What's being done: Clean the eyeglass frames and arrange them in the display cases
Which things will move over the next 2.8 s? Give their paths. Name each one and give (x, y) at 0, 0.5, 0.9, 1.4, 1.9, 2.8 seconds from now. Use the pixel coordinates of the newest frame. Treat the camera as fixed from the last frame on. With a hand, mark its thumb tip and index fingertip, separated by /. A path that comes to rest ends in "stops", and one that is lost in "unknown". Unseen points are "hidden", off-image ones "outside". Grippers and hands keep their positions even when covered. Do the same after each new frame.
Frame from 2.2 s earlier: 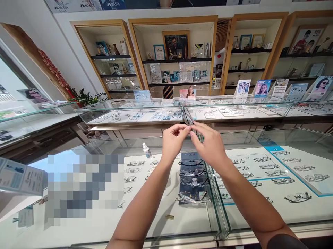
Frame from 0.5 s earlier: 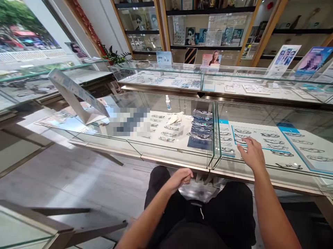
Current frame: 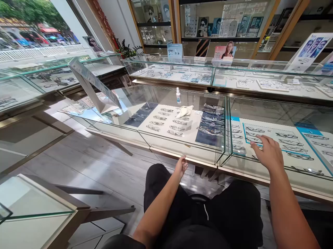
glass display case door: (178, 160) (174, 170) (171, 178) stops
right hand: (252, 142)/(256, 137) (252, 142)/(255, 137) (255, 141)/(255, 138) (245, 125)/(244, 126) (214, 112)/(216, 111) unknown

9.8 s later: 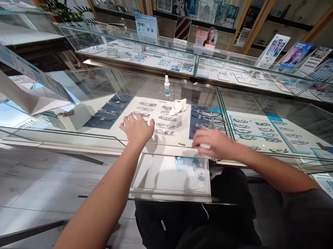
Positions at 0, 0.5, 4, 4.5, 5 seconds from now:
dark thin-rimmed eyeglasses: (210, 115) (213, 113) (199, 123) stops
dark thin-rimmed eyeglasses: (210, 120) (210, 120) (202, 132) (201, 130) (200, 129)
right hand: (194, 157)/(190, 160) (219, 114)/(216, 116) (193, 127)/(194, 123) unknown

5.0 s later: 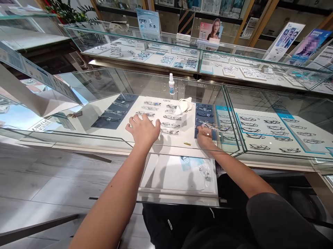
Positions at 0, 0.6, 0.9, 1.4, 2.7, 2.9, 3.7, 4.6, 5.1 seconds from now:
silver metal eyeglasses: (219, 128) (219, 128) (222, 127) (229, 135) (210, 136) stops
thin metal eyeglasses: (170, 131) (170, 131) (170, 131) (170, 131) (170, 131) (170, 131) (171, 131) (182, 151) (227, 145)
left hand: (157, 120)/(147, 116) (214, 127)/(213, 125) (220, 126)/(218, 128) (225, 137)/(223, 138) (207, 136)/(206, 134) (201, 137)/(200, 133) (169, 132)/(168, 133) (177, 155)/(177, 156) (216, 144)/(214, 151)
right hand: (197, 134)/(196, 132) (255, 136)/(252, 133) (257, 136)/(254, 136) stops

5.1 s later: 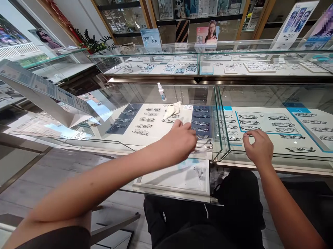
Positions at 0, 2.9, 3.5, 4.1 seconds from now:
thin metal eyeglasses: (203, 146) (197, 135) stops
thin wire-rimmed eyeglasses: hidden (172, 124) (182, 170) (206, 116)
left hand: (190, 145)/(187, 151) (172, 127)/(172, 127) (174, 173)/(175, 173) (200, 118)/(198, 119)
right hand: (246, 135)/(244, 136) (247, 135)/(245, 137) (245, 135)/(244, 134) (247, 131)/(251, 127)

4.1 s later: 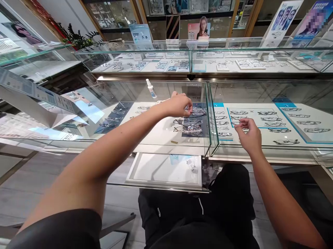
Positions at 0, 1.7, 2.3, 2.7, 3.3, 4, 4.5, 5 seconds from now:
thin wire-rimmed eyeglasses: hidden hidden hidden hidden (168, 162) (191, 96) (194, 101) (192, 101)
left hand: (189, 114)/(187, 115) (167, 120)/(165, 120) unknown
right hand: (235, 125)/(239, 122) (237, 130)/(236, 130) (237, 129)/(237, 129) (236, 130)/(236, 129) (240, 131)/(238, 132) stops

